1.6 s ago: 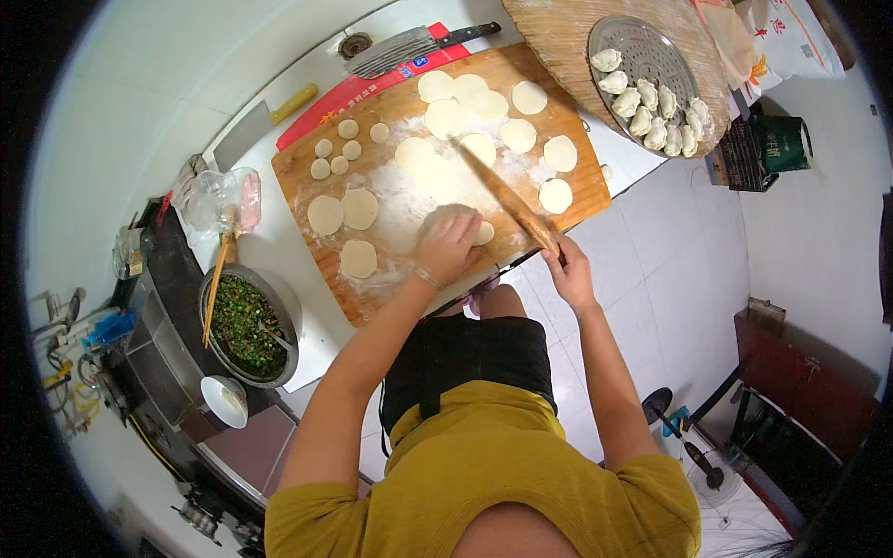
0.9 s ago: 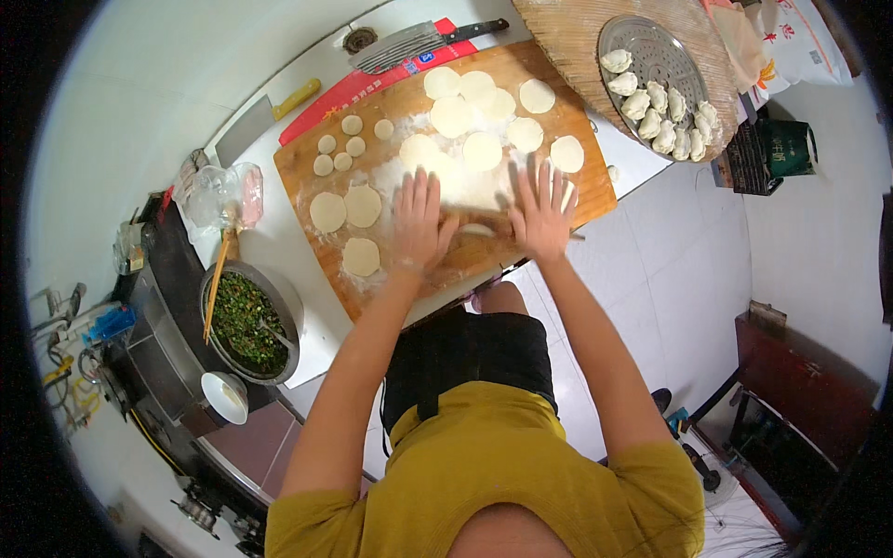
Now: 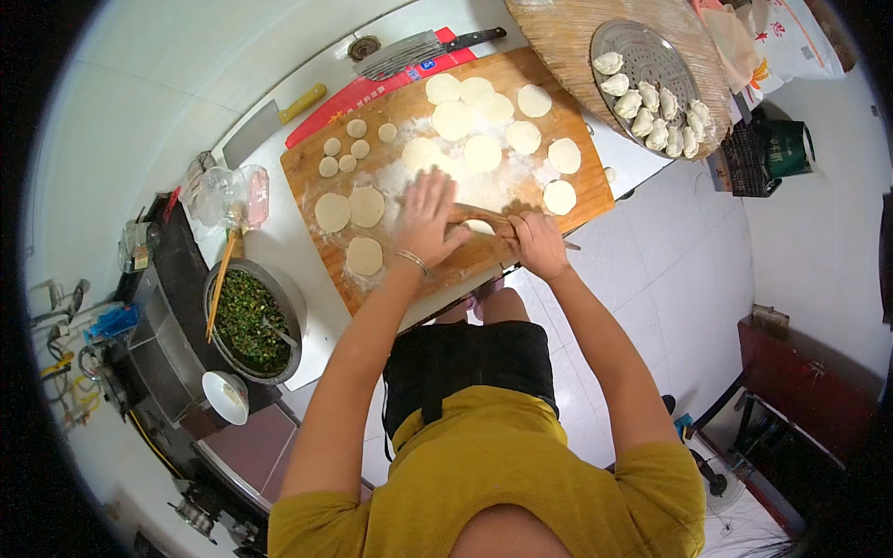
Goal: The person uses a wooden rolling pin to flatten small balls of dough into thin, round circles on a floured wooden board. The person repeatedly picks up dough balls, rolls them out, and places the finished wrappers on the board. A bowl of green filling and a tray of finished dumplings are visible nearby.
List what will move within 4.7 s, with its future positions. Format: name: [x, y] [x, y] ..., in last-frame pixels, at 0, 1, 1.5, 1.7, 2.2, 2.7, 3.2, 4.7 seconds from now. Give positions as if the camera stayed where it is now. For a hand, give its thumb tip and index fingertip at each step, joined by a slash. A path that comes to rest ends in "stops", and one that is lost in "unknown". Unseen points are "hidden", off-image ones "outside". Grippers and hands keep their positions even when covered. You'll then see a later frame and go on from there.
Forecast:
wooden rolling pin: [488, 220] [471, 214] [490, 197] [519, 182] [532, 196] [521, 195] [503, 202] [492, 234]
round piece of dough: [479, 225] [479, 225] [479, 225] [475, 229] [471, 204] [402, 101] stops
round piece of dough: [388, 133] [388, 133] [388, 133] [388, 133] [388, 133] [382, 129] hidden [483, 231]
left hand: [464, 233]/[456, 186] [449, 211]/[430, 172] [451, 203]/[438, 169] [478, 232]/[479, 211] [462, 199]/[461, 193] [390, 139]/[387, 127] [473, 237]/[462, 220] [478, 242]/[484, 217]
right hand: [508, 243]/[513, 218] [497, 214]/[499, 178] [516, 224]/[525, 206] [539, 236]/[552, 224] [543, 256]/[553, 247] [535, 253]/[545, 243] [532, 256]/[544, 243] [514, 257]/[519, 235]

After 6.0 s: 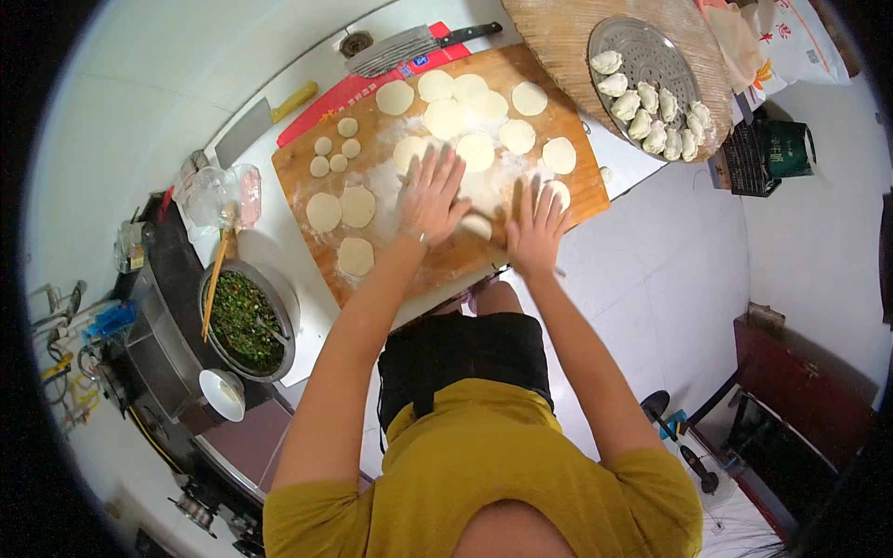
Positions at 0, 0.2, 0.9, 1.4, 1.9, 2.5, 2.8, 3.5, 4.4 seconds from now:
wooden rolling pin: [484, 227] [464, 248] [514, 195] [473, 253] [470, 229] [490, 214] [517, 196] [515, 200] [487, 241]
round piece of dough: [476, 226] [476, 226] [472, 239] [460, 234] [460, 234] [460, 234] [464, 231] [384, 131] [384, 131]
round piece of dough: [347, 127] [347, 127] [347, 127] [347, 127] [347, 127] [347, 127] [347, 127] [348, 125] [464, 233]
left hand: [465, 201]/[461, 159] [433, 244]/[433, 205] [466, 232]/[464, 225] [430, 253]/[421, 219] [437, 221]/[422, 182] [449, 248]/[439, 213] [463, 230]/[453, 207] [361, 129]/[349, 114] [428, 238]/[412, 206]
right hand: [507, 224]/[526, 191] [478, 277]/[494, 233] [530, 253]/[542, 243] [499, 268]/[504, 243] [494, 222]/[508, 180] [529, 250]/[535, 231] [541, 251]/[554, 241] [536, 255]/[547, 243] [517, 264]/[521, 244]

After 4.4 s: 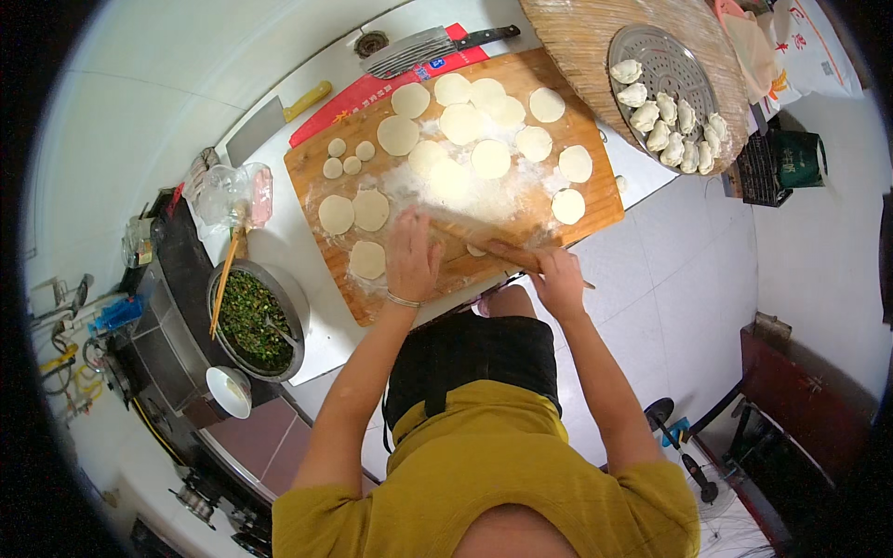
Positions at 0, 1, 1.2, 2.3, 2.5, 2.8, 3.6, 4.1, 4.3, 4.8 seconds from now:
wooden rolling pin: [500, 248] [486, 257] [494, 242] [483, 252] [490, 222] [484, 221] [477, 249] [539, 206] [536, 211] [486, 251]
left hand: [440, 244]/[425, 212] [457, 263]/[450, 220] [474, 260]/[486, 241] [447, 246]/[439, 205] [458, 201]/[448, 159] [453, 202]/[440, 159] [443, 247]/[431, 208] [476, 222]/[475, 208] [478, 242]/[479, 232] [435, 266]/[421, 234]
right hand: [529, 272]/[534, 251] [513, 271]/[519, 235] [516, 266]/[522, 245] [511, 252]/[527, 214] [522, 215]/[546, 180] [515, 211]/[540, 175] [507, 275]/[515, 253] [553, 271]/[564, 265] [550, 275]/[560, 268] [523, 273]/[528, 251]

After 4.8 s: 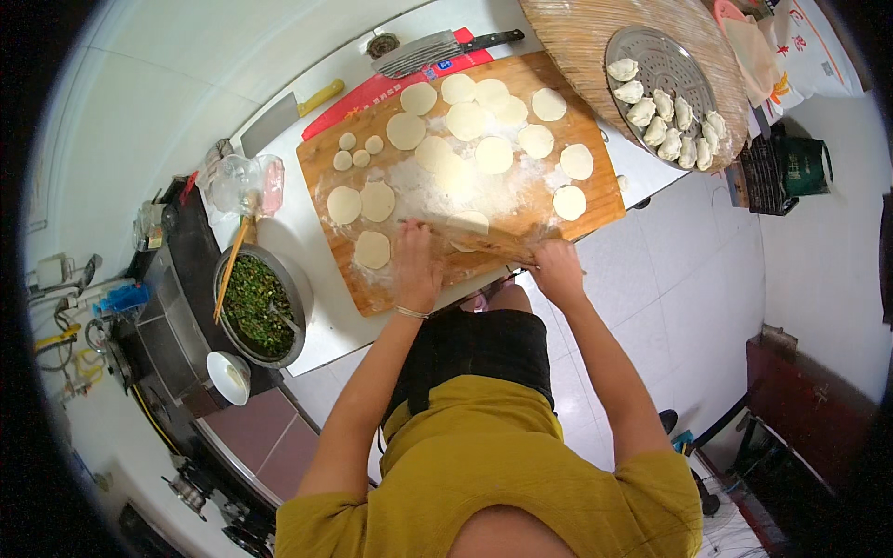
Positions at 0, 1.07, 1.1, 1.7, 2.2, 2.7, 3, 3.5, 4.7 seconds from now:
wooden rolling pin: [488, 246] [522, 197] [522, 198] [519, 192] [549, 204] [529, 198] [524, 195] [515, 204] [495, 231]
round piece of dough: [469, 230] [471, 230] [471, 230] [429, 169] [437, 221] [413, 187] stops
round piece of dough: [374, 144] [374, 144] [374, 144] [374, 144] [374, 144] [374, 144] [376, 147] [489, 241] [490, 232]
left hand: [438, 259]/[425, 227] [468, 225]/[461, 206] [467, 225]/[462, 205] [419, 168]/[422, 155] [427, 217]/[435, 205] [371, 166]/[367, 152] [378, 149]/[370, 137] [487, 233]/[487, 220] [473, 256]/[477, 216]
right hand: [525, 269]/[530, 247] [552, 256]/[562, 248] [551, 256]/[561, 249] [547, 253]/[556, 243] [564, 267]/[574, 260] [554, 258]/[563, 250] [548, 260]/[559, 252] [551, 261]/[562, 249] [526, 253]/[528, 228]

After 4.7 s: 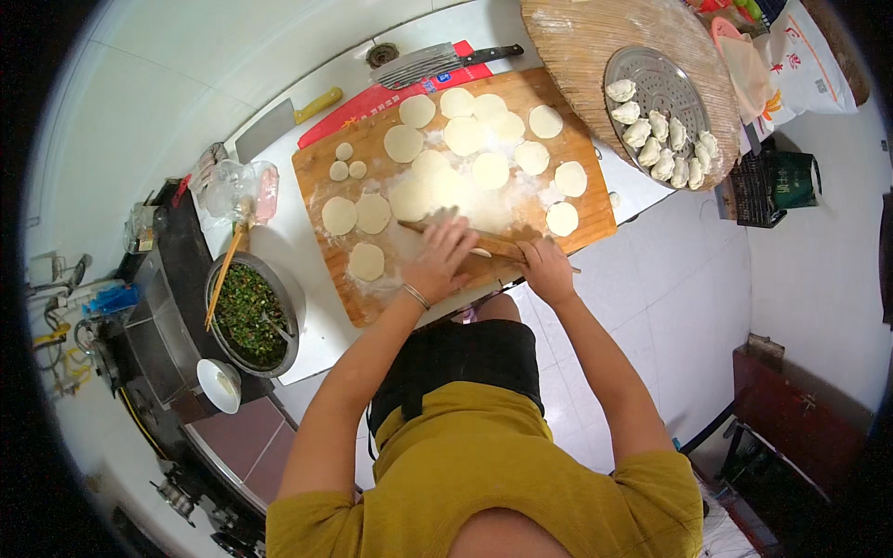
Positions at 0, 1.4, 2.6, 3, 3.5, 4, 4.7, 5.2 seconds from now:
wooden rolling pin: [488, 244] [490, 230] [506, 196] [539, 211] [485, 265] [476, 232] [493, 245] [551, 199]
round piece of dough: [481, 250] [481, 250] [490, 241] [492, 246] [478, 244] [478, 244] [484, 245] [528, 215]
left hand: [466, 269]/[472, 230] [455, 213]/[449, 174] [485, 242]/[485, 220] [486, 256]/[484, 249] [443, 272]/[427, 238] [442, 238]/[425, 199] [483, 252]/[485, 231] [519, 206]/[517, 199]
right hand: [518, 266]/[521, 242] [523, 228]/[541, 195] [534, 246]/[547, 231] [553, 270]/[565, 261] [518, 275]/[521, 252] [504, 229]/[516, 188] [522, 256]/[521, 237] [575, 261]/[581, 252]

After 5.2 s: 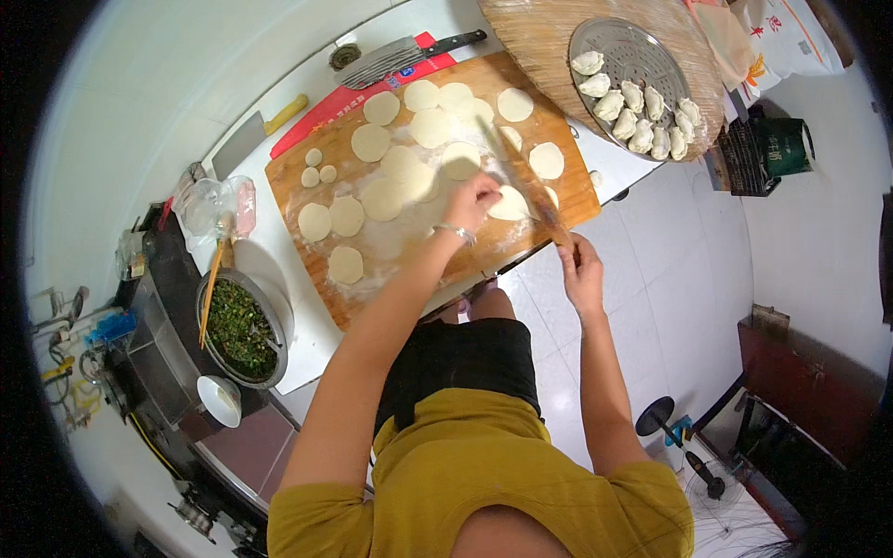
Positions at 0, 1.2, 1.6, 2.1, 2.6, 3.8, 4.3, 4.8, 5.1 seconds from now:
wooden rolling pin: [532, 186] [494, 198] [466, 254] [462, 239] [474, 242] [458, 221] [454, 256] [451, 252] [485, 210]
round piece of dough: [508, 204] [494, 192] stops
left hand: [498, 195]/[496, 188] [466, 251]/[466, 234] [424, 255]/[412, 215] [429, 229]/[409, 189] [453, 256]/[461, 229] [430, 221]/[409, 178] [421, 259]/[408, 218] [411, 265]/[389, 227] [449, 257]/[439, 224]
right hand: [561, 247]/[567, 238] [532, 256]/[542, 244] [490, 254]/[489, 222] [485, 227]/[492, 187] [497, 255]/[498, 235] [485, 206]/[497, 166] [485, 249]/[496, 211] [477, 256]/[480, 220] [518, 251]/[526, 234]

